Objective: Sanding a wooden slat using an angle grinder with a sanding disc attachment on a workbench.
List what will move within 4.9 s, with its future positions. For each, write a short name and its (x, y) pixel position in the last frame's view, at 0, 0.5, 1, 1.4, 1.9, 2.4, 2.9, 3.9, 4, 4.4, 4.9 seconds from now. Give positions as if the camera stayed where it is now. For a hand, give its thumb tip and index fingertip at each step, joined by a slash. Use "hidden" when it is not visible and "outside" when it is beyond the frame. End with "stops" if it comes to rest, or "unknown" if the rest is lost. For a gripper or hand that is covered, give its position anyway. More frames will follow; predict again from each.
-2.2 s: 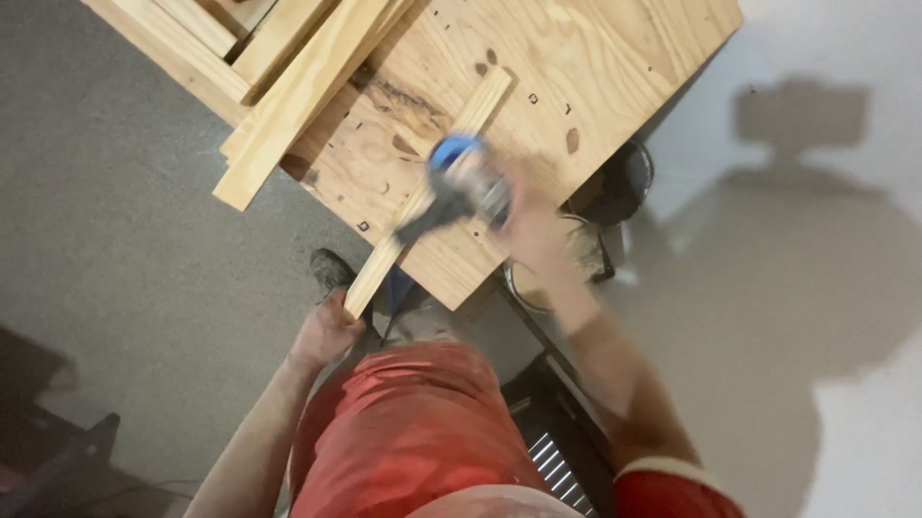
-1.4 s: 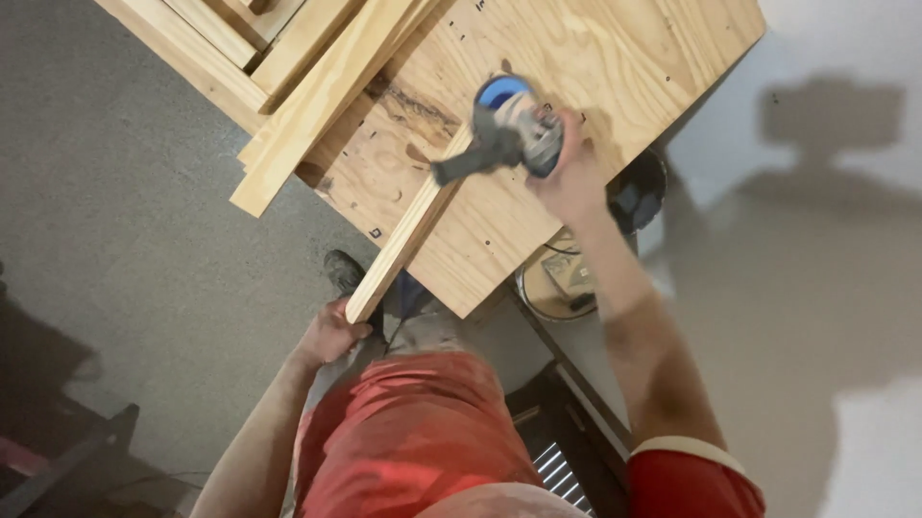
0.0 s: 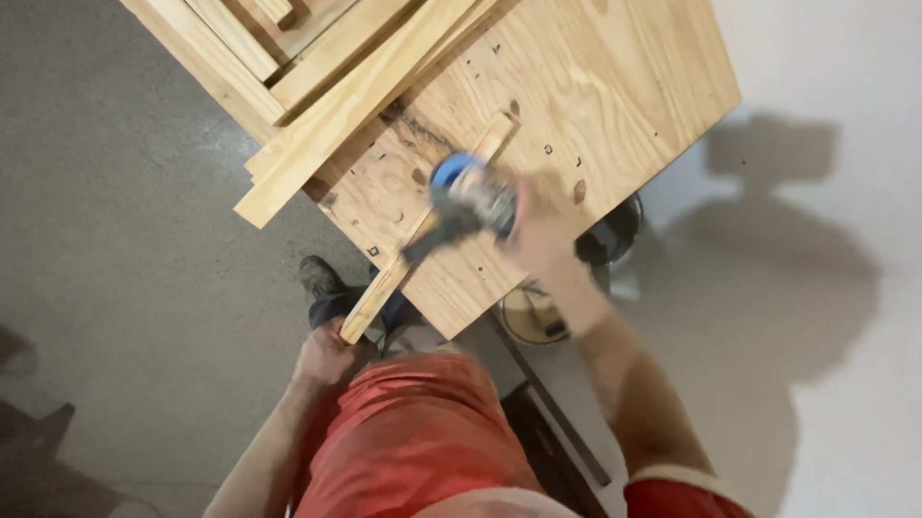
angle grinder with blue sanding disc: (475, 199) (498, 160) (464, 240) (479, 235) (513, 187) (476, 223) (488, 210) (488, 236) (444, 282) (506, 208) (454, 274)
short narrow wooden slat: (428, 226) (433, 227) (437, 235) (437, 237) (438, 233) (441, 233) (444, 236) (441, 239) (442, 228) (442, 236) (450, 228)
left hand: (364, 350)/(364, 330) (374, 350)/(371, 337) (377, 350)/(372, 338) (381, 350)/(375, 340) (380, 354)/(376, 341) (381, 355)/(376, 344) (380, 354)/(375, 347) (375, 354)/(368, 347) stops
right hand: (491, 241)/(512, 182) (508, 212)/(525, 153) (484, 271)/(497, 225) (500, 267)/(517, 210) (521, 237)/(542, 187) (485, 277)/(503, 228) (498, 262)/(515, 212) (497, 280)/(525, 227) (466, 322)/(488, 278) (513, 259)/(540, 209) (473, 320)/(489, 275)

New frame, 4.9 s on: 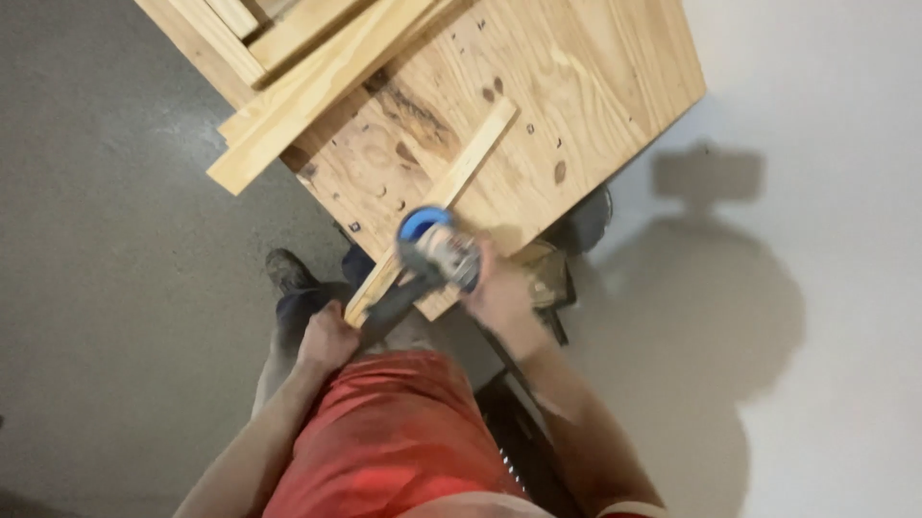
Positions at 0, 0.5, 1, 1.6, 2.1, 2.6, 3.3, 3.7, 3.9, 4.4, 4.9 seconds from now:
angle grinder with blue sanding disc: (439, 250) (522, 334) (573, 365) (533, 276) (436, 263) (460, 239) (537, 155) (536, 150) (482, 217) (525, 169) (490, 205)
short narrow wooden slat: (432, 210) (446, 199) (482, 167) (455, 181) (428, 204) (431, 210) (432, 211) (434, 211) (433, 213) (431, 214) (425, 213)
left hand: (354, 332)/(345, 326) (380, 278)/(369, 272) (480, 156)/(487, 156) (394, 257)/(379, 232) (357, 320)/(333, 297) (344, 321)/(327, 309) (350, 324)/(330, 311) (353, 325)/(331, 314) (354, 324)/(331, 313) (350, 324)/(330, 313) (355, 326)/(340, 315)
right hand: (459, 296)/(475, 252) (497, 361)/(542, 337) (542, 383)/(583, 382) (512, 298)/(560, 274) (456, 305)/(464, 243) (473, 277)/(494, 223) (528, 208)/(560, 159) (532, 200)/(563, 150) (491, 260)/(508, 211) (519, 219)/(548, 171) (489, 250)/(517, 202)

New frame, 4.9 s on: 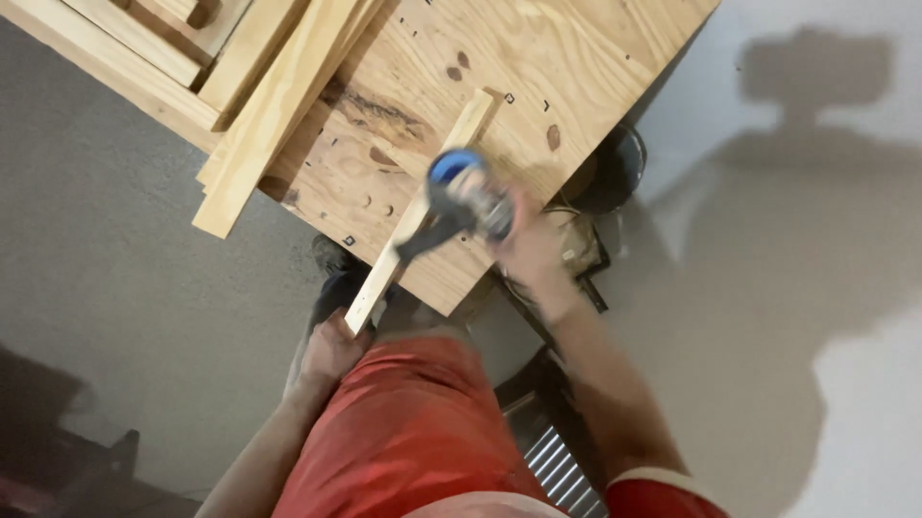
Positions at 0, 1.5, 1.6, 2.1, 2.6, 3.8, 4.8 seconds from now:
angle grinder with blue sanding disc: (471, 196) (419, 286) (403, 305) (527, 125) (408, 282) (558, 152) (417, 261)
left hand: (367, 333)/(355, 323) (358, 324)/(357, 333) (366, 332)/(356, 327) (361, 344)/(348, 330) (366, 338)/(346, 324) (335, 314)/(317, 300) (335, 312)/(320, 309)
right hand: (478, 243)/(500, 187) (437, 320)/(443, 267) (429, 329)/(429, 280) (531, 175)/(560, 115) (438, 317)/(434, 263) (549, 198)/(586, 146) (445, 297)/(455, 246)

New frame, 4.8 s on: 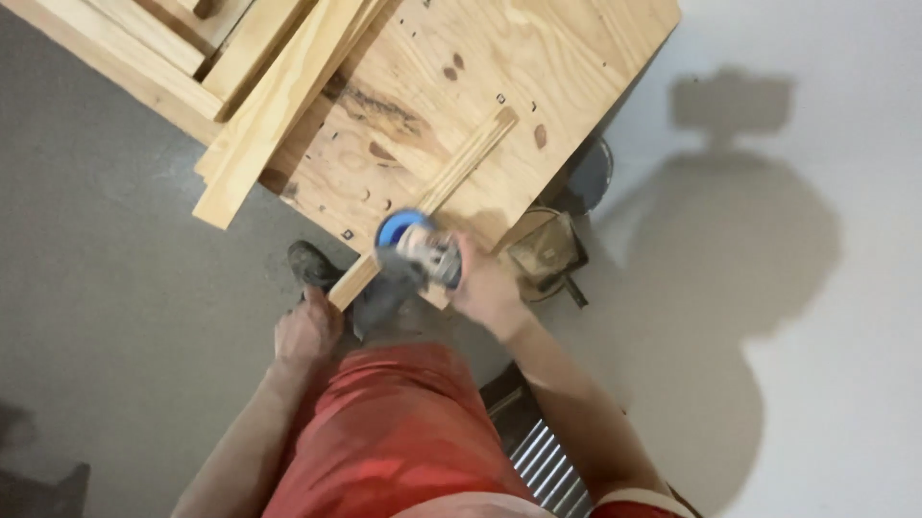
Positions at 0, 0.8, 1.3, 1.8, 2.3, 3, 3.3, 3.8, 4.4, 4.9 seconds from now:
angle grinder with blue sanding disc: (421, 252) (523, 145) (471, 193) (496, 165) (511, 141) (446, 215) (431, 231) (459, 215) (427, 288) (576, 337)
left hand: (336, 310)/(320, 309) (338, 314)/(325, 312) (333, 313)/(326, 313) (335, 314)/(324, 310) (336, 313)/(328, 314) (340, 316)/(323, 309) (344, 317)/(325, 313) (337, 313)/(322, 311) (344, 310)/(327, 297) (383, 236)/(393, 211)
right hand: (451, 285)/(457, 235) (522, 197)/(555, 138) (489, 239)/(505, 188) (506, 215)/(529, 160) (520, 189)/(545, 134) (463, 266)/(472, 219) (452, 276)/(462, 225) (477, 256)/(498, 206) (427, 332)/(459, 282) (555, 338)/(569, 318)

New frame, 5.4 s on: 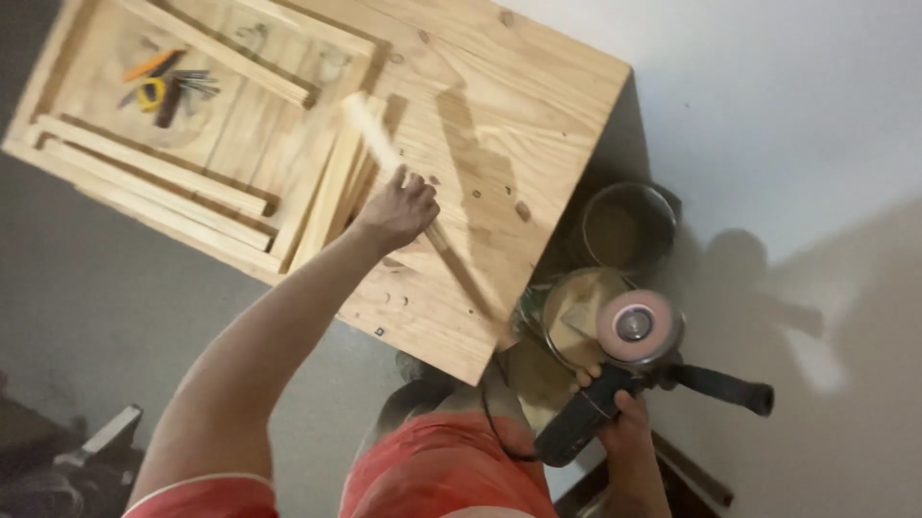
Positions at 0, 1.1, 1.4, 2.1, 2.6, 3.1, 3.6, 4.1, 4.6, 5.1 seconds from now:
angle grinder with blue sanding disc: (619, 371) (455, 308) (421, 341) (442, 252) (455, 225) (453, 230) (458, 258) (427, 327) (433, 322) (421, 311)
short narrow wooden slat: (418, 209) (430, 293) (438, 289) (429, 293) (427, 296) (421, 298) (429, 298) stops
left hand: (423, 218)/(432, 206) (403, 399)/(373, 389) (386, 396)/(383, 400) (381, 404)/(372, 397) (382, 405)/(373, 400) (375, 408)/(368, 402) (379, 407)/(373, 404) (372, 404)/(372, 413) (388, 402)/(375, 402) (381, 407)/(375, 408)
right hand: (618, 392)/(601, 362) (477, 343)/(476, 284) (457, 358)/(430, 319) (460, 291)/(461, 259) (474, 262)/(478, 212) (477, 254)/(476, 208) (479, 281)/(478, 233) (454, 333)/(448, 296) (468, 321)/(457, 294) (456, 311)/(441, 282)

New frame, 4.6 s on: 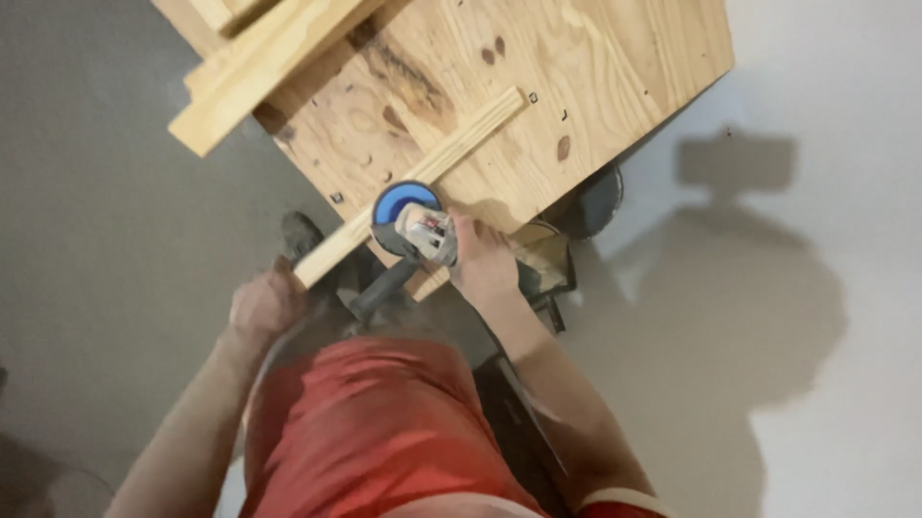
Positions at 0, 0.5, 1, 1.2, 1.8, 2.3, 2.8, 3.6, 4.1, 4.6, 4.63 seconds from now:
angle grinder with blue sanding disc: (419, 229) (420, 215) (429, 203) (386, 254) (361, 278) (516, 140) (517, 123) (421, 222) (408, 249) (527, 142) (530, 139)
left hand: (310, 287)/(288, 277) (302, 290)/(289, 287) (306, 285)/(292, 294) (304, 286)/(288, 283) (290, 292)/(285, 284) (289, 307)/(282, 302) (291, 308)/(287, 301) (301, 317)/(297, 308) (303, 316)/(302, 298) (305, 306)/(294, 297) (305, 307)/(294, 296)
right hand: (460, 246)/(465, 212) (462, 235)/(465, 195) (453, 248)/(469, 200) (431, 275)/(427, 234) (414, 274)/(397, 254) (517, 189)/(543, 137) (529, 173)/(555, 114) (458, 251)/(461, 217) (450, 263)/(450, 234) (527, 194)/(552, 149) (528, 191)/(557, 144)

